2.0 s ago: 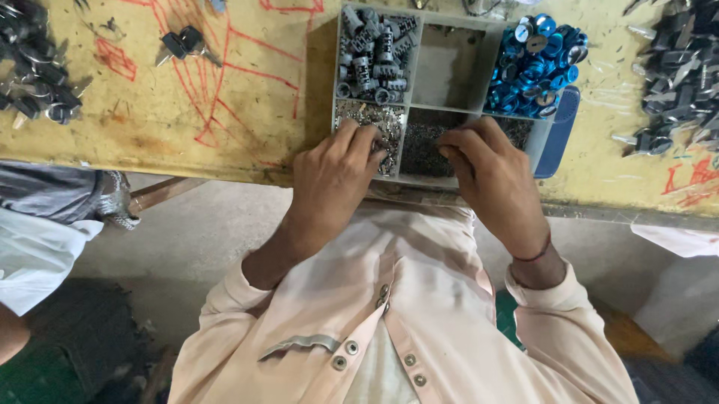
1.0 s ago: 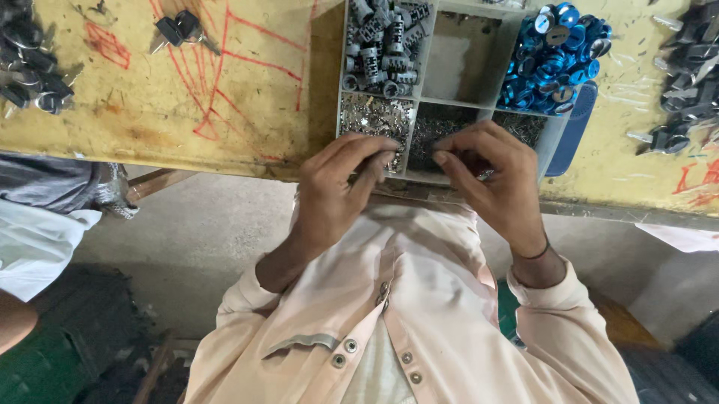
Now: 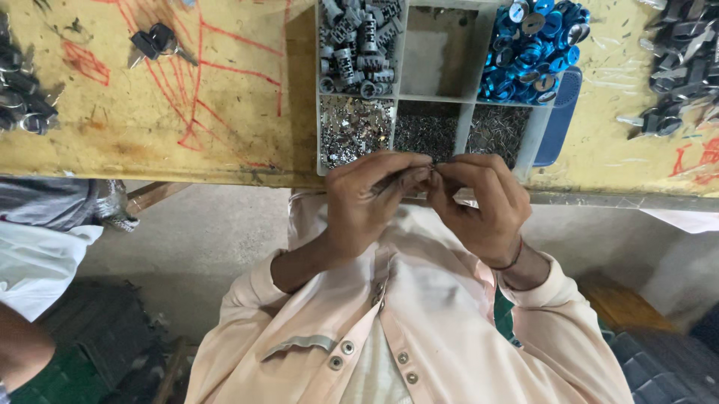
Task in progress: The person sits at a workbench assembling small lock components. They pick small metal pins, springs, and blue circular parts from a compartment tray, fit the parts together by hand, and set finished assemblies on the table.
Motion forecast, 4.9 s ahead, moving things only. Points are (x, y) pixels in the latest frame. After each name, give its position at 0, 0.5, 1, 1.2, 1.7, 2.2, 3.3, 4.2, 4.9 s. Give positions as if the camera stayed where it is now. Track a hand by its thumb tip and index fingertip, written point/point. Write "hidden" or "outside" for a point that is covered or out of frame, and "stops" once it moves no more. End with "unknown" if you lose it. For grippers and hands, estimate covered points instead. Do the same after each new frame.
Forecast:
left hand: (422, 172)/(424, 149) (420, 178)/(419, 173) (427, 177)/(427, 170) (421, 175)/(428, 173) (423, 181)/(426, 175) (419, 203)/(423, 194) (417, 189)/(415, 187) (425, 203)/(423, 187) (422, 190)/(432, 177)
right hand: (437, 173)/(451, 166) (484, 156)/(495, 153) (446, 179)/(458, 170) (437, 184)/(446, 178) (440, 184)/(447, 179) (422, 210)/(438, 191) (443, 179)/(435, 163) (465, 167)/(473, 149) (481, 160)/(486, 140)

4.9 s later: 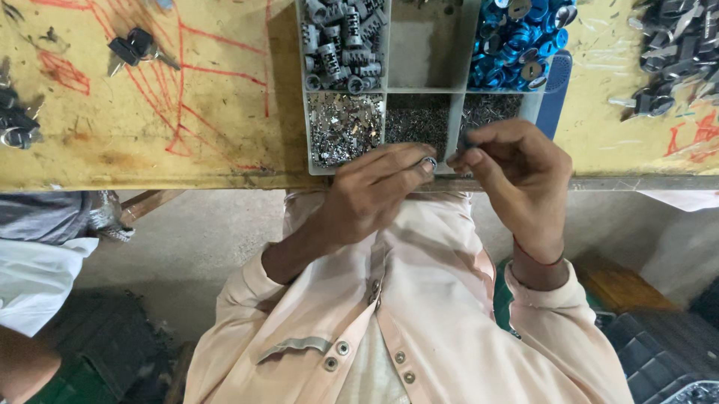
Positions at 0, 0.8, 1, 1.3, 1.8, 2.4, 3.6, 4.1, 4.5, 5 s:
grey lock cylinder with blue cap: (427, 164) (433, 181) (442, 199) (437, 184) (435, 185) (572, 140) (599, 71) stops
black-headed keys on a ring: hidden hidden hidden hidden (445, 181) (582, 163) (624, 101) stops
left hand: (417, 184)/(426, 170) (428, 192)/(431, 162) (435, 206)/(436, 181) (436, 193)/(440, 167) (420, 191)/(429, 173) (426, 189)/(424, 144) (356, 155)/(349, 141) (390, 162)/(388, 152) (417, 162)/(420, 146) (414, 166)/(417, 150)
right hand: (475, 150)/(479, 130) (430, 183)/(447, 162) (461, 187)/(463, 157) (627, 113)/(640, 108) (469, 189)/(451, 156) (525, 157)/(552, 104) (410, 151)/(413, 141) (444, 145)/(441, 146) (439, 153)/(429, 157) (432, 157)/(424, 158)

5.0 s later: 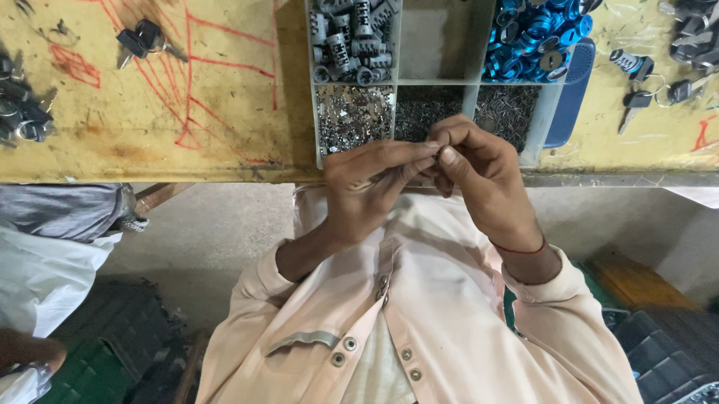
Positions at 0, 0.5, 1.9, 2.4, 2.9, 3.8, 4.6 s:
left hand: (425, 160)/(428, 144) (417, 155)/(422, 141) (427, 168)/(425, 152) (425, 170)/(428, 161) (430, 163)/(433, 155) (424, 176)/(427, 169) (389, 177)/(395, 174)
right hand: (444, 152)/(435, 152) (446, 149)/(443, 141) (441, 164)/(451, 149) (498, 140)/(509, 135) (449, 160)/(459, 157) (443, 166)/(445, 163) (416, 147)/(414, 117)

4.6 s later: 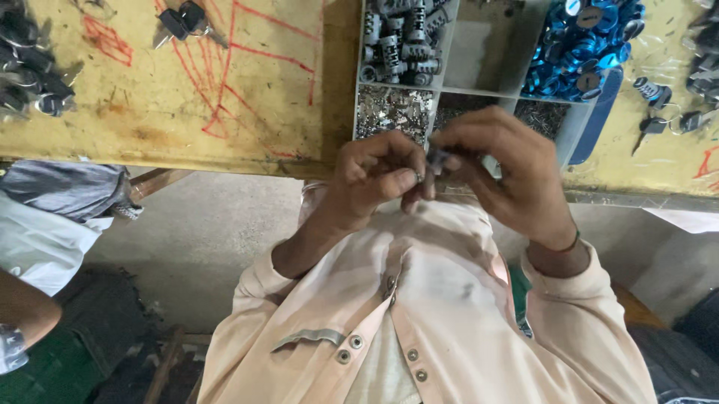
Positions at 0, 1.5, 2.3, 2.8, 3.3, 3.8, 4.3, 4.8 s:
grey lock cylinder with blue cap: (648, 90) (648, 90) (648, 90) (634, 86) (451, 143) (429, 141) hidden hidden
grey lock cylinder with blue cap: (436, 160) (450, 190) (453, 195) (458, 181) (451, 187) (450, 189) hidden hidden
black-headed keys on a ring: (666, 119) (666, 119) (666, 119) (645, 134) (490, 171) (464, 167) hidden hidden
left hand: (412, 181)/(417, 178) (442, 201)/(446, 187) (445, 209)/(466, 187) (458, 189)/(468, 165) (452, 194)/(462, 166) (450, 203)/(453, 178) (383, 146)/(379, 137) (383, 149)/(384, 143)
right hand: (441, 153)/(444, 124) (529, 65)/(553, 59) (459, 206)/(474, 163) (634, 148)/(664, 136) (467, 186)/(489, 175) (440, 211)/(472, 168) (452, 158)/(464, 141) (442, 149)/(448, 141)

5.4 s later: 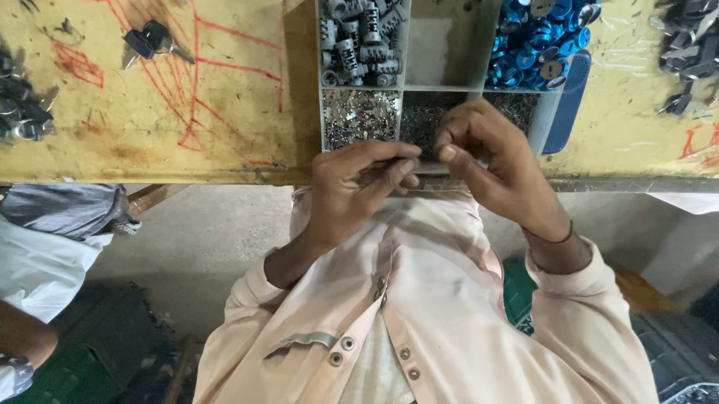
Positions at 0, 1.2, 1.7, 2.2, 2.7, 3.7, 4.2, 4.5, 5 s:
grey lock cylinder with blue cap: hidden hidden hidden hidden (369, 63) (439, 181) (437, 178) (443, 174) (437, 189)
left hand: (404, 166)/(410, 150) (409, 173)/(411, 161) (425, 175)/(432, 168) (418, 192)/(422, 181) (402, 182)/(405, 177) (433, 190)/(431, 163) (431, 188)/(436, 174) (425, 191)/(433, 181) (430, 201)/(438, 174)
right hand: (442, 149)/(443, 145) (499, 143)/(510, 140) (441, 184)/(451, 171) (437, 191)/(435, 184) (363, 79)/(365, 47) (442, 180)/(449, 143) (530, 72)/(547, 81) (480, 173)/(480, 153) (434, 185)/(451, 158)

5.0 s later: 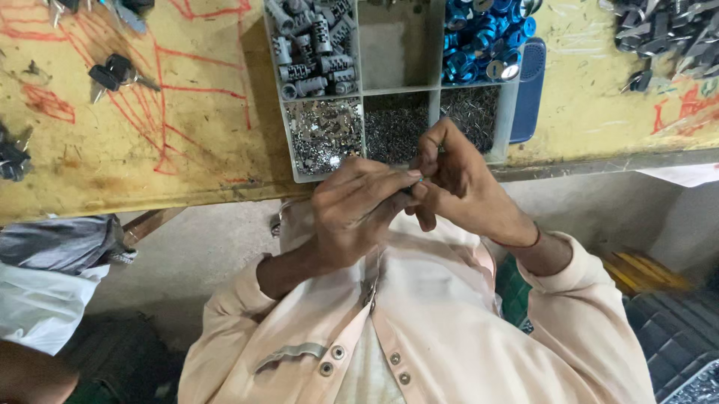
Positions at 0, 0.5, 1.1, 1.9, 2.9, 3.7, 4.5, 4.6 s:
grey lock cylinder with blue cap: (413, 189) (404, 165) (410, 175) (421, 177) (437, 170) (587, 34) stops
black-headed keys on a ring: hidden hidden (429, 171) (446, 175) (472, 169) (565, 78) stops
left hand: (411, 202)/(413, 174) (404, 170)/(406, 150) (396, 185)/(401, 162) (410, 190)/(420, 156) (420, 197)/(413, 140) (337, 162)/(327, 157) (393, 177)/(397, 156) (390, 178)/(398, 155)
right hand: (413, 185)/(427, 156) (639, 4)/outside (449, 175)/(434, 154) (444, 194)/(446, 126) (485, 176)/(474, 108) (400, 152)/(407, 144) (423, 161)/(420, 151) (420, 162)/(420, 153)

